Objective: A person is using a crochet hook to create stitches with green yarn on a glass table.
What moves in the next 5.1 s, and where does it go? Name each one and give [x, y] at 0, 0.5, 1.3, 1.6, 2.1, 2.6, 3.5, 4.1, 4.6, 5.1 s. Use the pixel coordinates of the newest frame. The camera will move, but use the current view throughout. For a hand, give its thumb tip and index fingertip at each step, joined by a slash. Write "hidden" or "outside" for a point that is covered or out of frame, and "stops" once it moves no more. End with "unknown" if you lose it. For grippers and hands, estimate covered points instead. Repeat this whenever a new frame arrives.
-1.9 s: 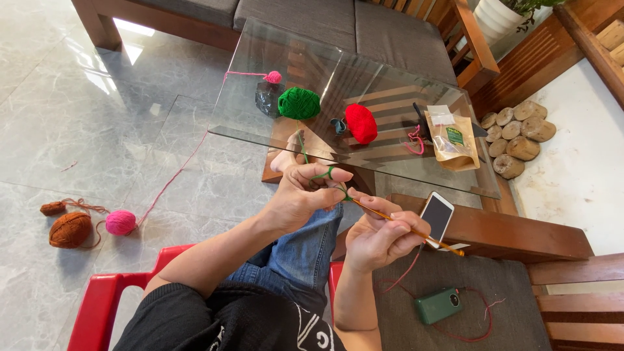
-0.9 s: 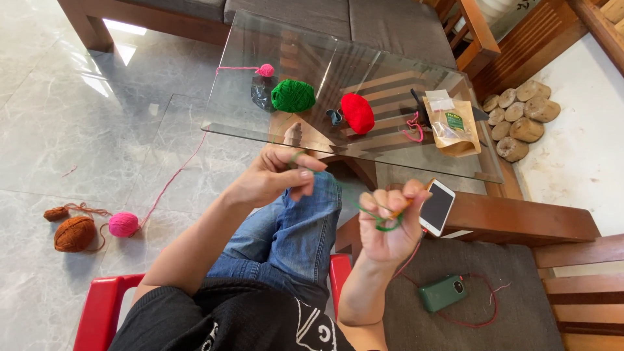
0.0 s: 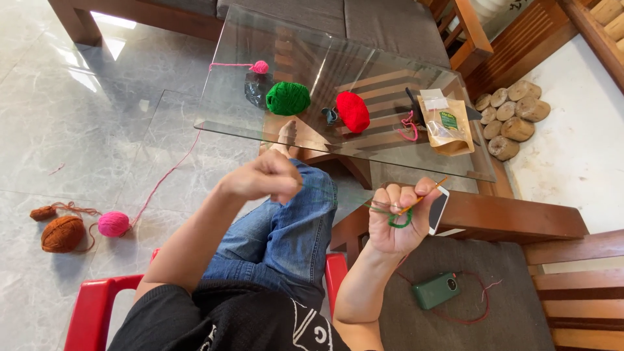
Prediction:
orange crochet hook: [421, 198] [391, 178] [392, 193] [389, 201] [374, 203] [398, 205] [370, 219] [377, 207] [389, 192] [380, 204]
green yarn crochet piece: [400, 218] [364, 195] [346, 185] [344, 186] [347, 187] [347, 193] [352, 194] [349, 192] [347, 193] [355, 196]
left hand: [301, 194]/[283, 205] [296, 156]/[307, 171] [351, 203]/[327, 117] [351, 193]/[323, 122] [341, 184]/[325, 122] [337, 185]/[338, 134] [345, 200]/[322, 139] [342, 200]/[305, 138] [343, 200]/[315, 123] [346, 203]/[307, 136]
right hand: [435, 195]/[424, 195] [403, 179]/[389, 178] [395, 194]/[389, 193] [389, 200]/[379, 198] [375, 209]/[372, 198] [405, 211]/[390, 205] [361, 216]/[367, 207] [376, 209]/[369, 198] [399, 193]/[385, 191] [382, 210]/[369, 201]

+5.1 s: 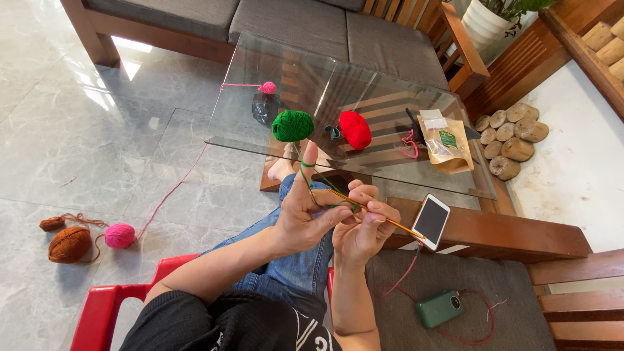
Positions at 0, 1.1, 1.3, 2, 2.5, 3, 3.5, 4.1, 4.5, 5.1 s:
orange crochet hook: [378, 214] [386, 209] [393, 230] [379, 220] [389, 208] [381, 214] [373, 215] [365, 216] [378, 219] [394, 242]
left hand: [346, 213]/[309, 150] [339, 225]/[328, 148] [344, 212]/[330, 146] [342, 213]/[328, 140] [340, 216]/[341, 151] [353, 209]/[339, 171] [351, 211]/[338, 159] [349, 214]/[326, 144] [348, 212]/[333, 149] [344, 213]/[345, 167]
right hand: [380, 220]/[368, 211] [396, 214]/[380, 210] [386, 234]/[384, 224] [378, 226]/[373, 215] [400, 212]/[388, 209] [384, 214]/[375, 207] [367, 213]/[365, 209] [359, 222]/[366, 217] [380, 224]/[380, 216] [394, 247]/[398, 238]

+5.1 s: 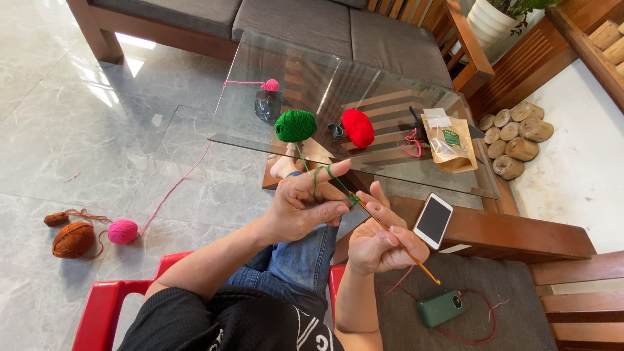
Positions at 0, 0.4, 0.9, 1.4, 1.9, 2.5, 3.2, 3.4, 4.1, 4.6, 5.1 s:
orange crochet hook: [396, 240] [403, 246] [408, 229] [378, 216] [392, 209] [380, 234] [386, 230] [387, 232] [400, 210] [381, 213] [390, 216]
green yarn crochet piece: [352, 199] [349, 205] [349, 207] [356, 202] [354, 210] [342, 201] [357, 211] [355, 208] [346, 212] [355, 210] [350, 202]
left hand: [346, 210]/[347, 164] [342, 211]/[350, 171] [341, 208]/[350, 167] [357, 208]/[350, 162] [348, 221]/[357, 174] [343, 213]/[351, 173] [354, 215]/[359, 175] [349, 217]/[357, 179] [346, 221]/[358, 191] [355, 216]/[358, 178] [350, 214]/[355, 172]
right hand: [396, 245]/[401, 236] [406, 254]/[407, 244] [417, 236]/[412, 229] [377, 226]/[377, 216] [406, 214]/[395, 208] [373, 237]/[378, 227] [387, 242]/[387, 228] [387, 240]/[385, 226] [409, 211]/[395, 210] [386, 213]/[378, 212] [392, 224]/[391, 216]

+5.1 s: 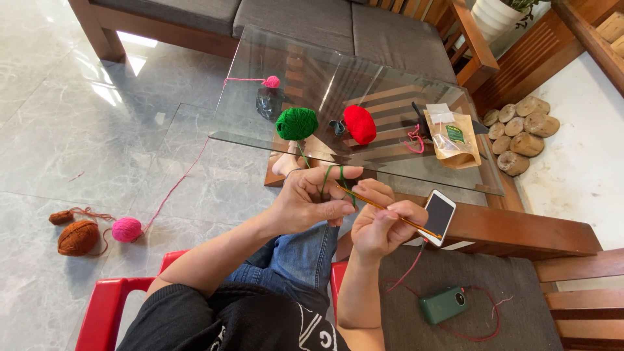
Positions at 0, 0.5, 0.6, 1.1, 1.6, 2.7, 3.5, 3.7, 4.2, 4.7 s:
orange crochet hook: [391, 213] [388, 211] [389, 220] [370, 229] [377, 231] [412, 236] [406, 240] [408, 240] [410, 230] [416, 230]
green yarn crochet piece: [351, 199] [358, 196] [357, 199] [360, 204] [361, 209] [354, 201] [352, 202] [351, 204] [347, 206] [354, 206]
left hand: [351, 211]/[356, 169] [358, 207]/[359, 169] [357, 203]/[358, 171] [356, 206]/[354, 170] [356, 210]/[349, 157] [347, 206]/[348, 158] [348, 209]/[353, 166] [348, 208]/[355, 170] [342, 207]/[349, 180] [350, 209]/[354, 182]
right hand: [393, 221]/[392, 213] [396, 220]/[393, 216] [389, 224]/[388, 219] [359, 223]/[375, 228] [368, 221]/[384, 234] [417, 245]/[417, 239] [408, 246]/[410, 242] [408, 245]/[409, 242] [412, 234]/[413, 233] [420, 235]/[421, 232]

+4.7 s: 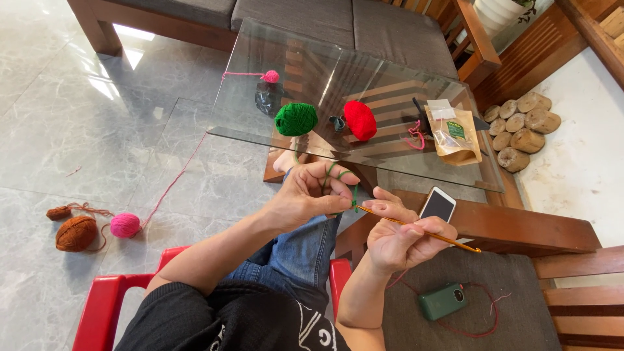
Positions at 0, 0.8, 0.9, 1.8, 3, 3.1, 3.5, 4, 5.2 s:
orange crochet hook: [417, 229] hidden hidden [385, 311] [376, 223] [376, 224] [372, 222] [365, 225] [370, 226]
green yarn crochet piece: [354, 204] [321, 129] [325, 121] [319, 114] [332, 168] [333, 170] [331, 173] [333, 175] [349, 190]
left hand: [350, 207]/[354, 179] [318, 129]/[312, 108] [321, 122]/[315, 101] [315, 116]/[305, 98] [332, 169]/[327, 144] [332, 174]/[327, 149] [329, 177]/[324, 155] [332, 180]/[327, 159] [344, 197]/[343, 153]
right hand: [421, 233]/[422, 231] [437, 330]/[427, 336] [433, 332]/[423, 338] [472, 340]/outside [364, 215]/[364, 206] [364, 218]/[365, 207] [361, 216]/[361, 205] [350, 214]/[354, 204] [355, 207]/[365, 206]

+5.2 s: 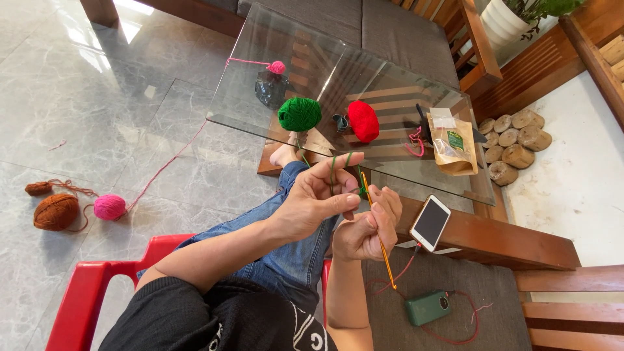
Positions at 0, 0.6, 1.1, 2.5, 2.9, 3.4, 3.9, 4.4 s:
orange crochet hook: [379, 231] [368, 232] [376, 230] [392, 231] [413, 221] [381, 214] [388, 214] [366, 223]
green yarn crochet piece: [362, 193] [359, 207] [366, 206] [362, 202] [353, 205] [360, 200] stops
left hand: [356, 200]/[358, 156] [357, 214]/[350, 136] [358, 218]/[354, 141] [354, 211]/[361, 160] [348, 208]/[355, 158] [361, 207]/[357, 158] [359, 201]/[354, 151] [363, 202]/[356, 147]
right hand: [366, 211]/[376, 210] [359, 222]/[367, 213] [367, 217]/[376, 211] [386, 232]/[381, 214] [414, 223]/[397, 214] [375, 209]/[369, 199] [381, 208]/[375, 196] [359, 212]/[361, 211]

